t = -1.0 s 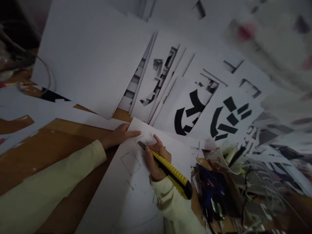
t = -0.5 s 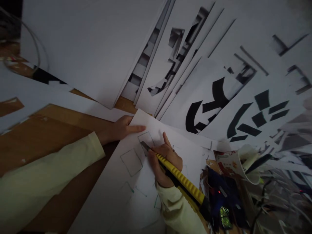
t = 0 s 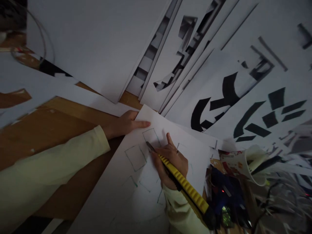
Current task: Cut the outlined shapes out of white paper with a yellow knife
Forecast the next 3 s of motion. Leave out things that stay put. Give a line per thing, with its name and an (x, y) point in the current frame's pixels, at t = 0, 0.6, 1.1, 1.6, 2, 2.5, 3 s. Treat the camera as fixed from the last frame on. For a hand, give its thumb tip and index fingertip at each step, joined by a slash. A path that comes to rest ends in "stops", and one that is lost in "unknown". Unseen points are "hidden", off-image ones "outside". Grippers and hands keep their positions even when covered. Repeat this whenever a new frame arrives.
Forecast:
right hand: (153, 153)/(153, 154) (153, 155)/(152, 155) (154, 155)/(153, 153) (153, 155)/(152, 155) (153, 157)/(152, 156) (153, 158)/(152, 157) (167, 165)/(166, 158)

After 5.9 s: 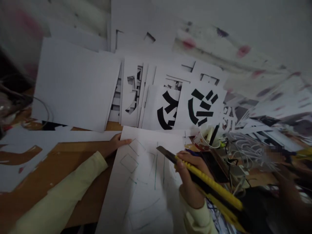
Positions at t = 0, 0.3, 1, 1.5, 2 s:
yellow utility knife: (202, 179) (171, 187) (170, 193) (172, 194) (173, 195)
white paper sheet with outlined shapes: (148, 182) (147, 189) (151, 192) stops
left hand: (133, 140)/(130, 139) (133, 145)/(132, 143) (132, 152)/(131, 155) (129, 160)/(128, 159) (128, 164)/(128, 157)
right hand: (177, 162)/(176, 158) (163, 171)/(163, 163) (158, 175)/(159, 167) (161, 175)/(161, 167) (162, 176)/(161, 168)

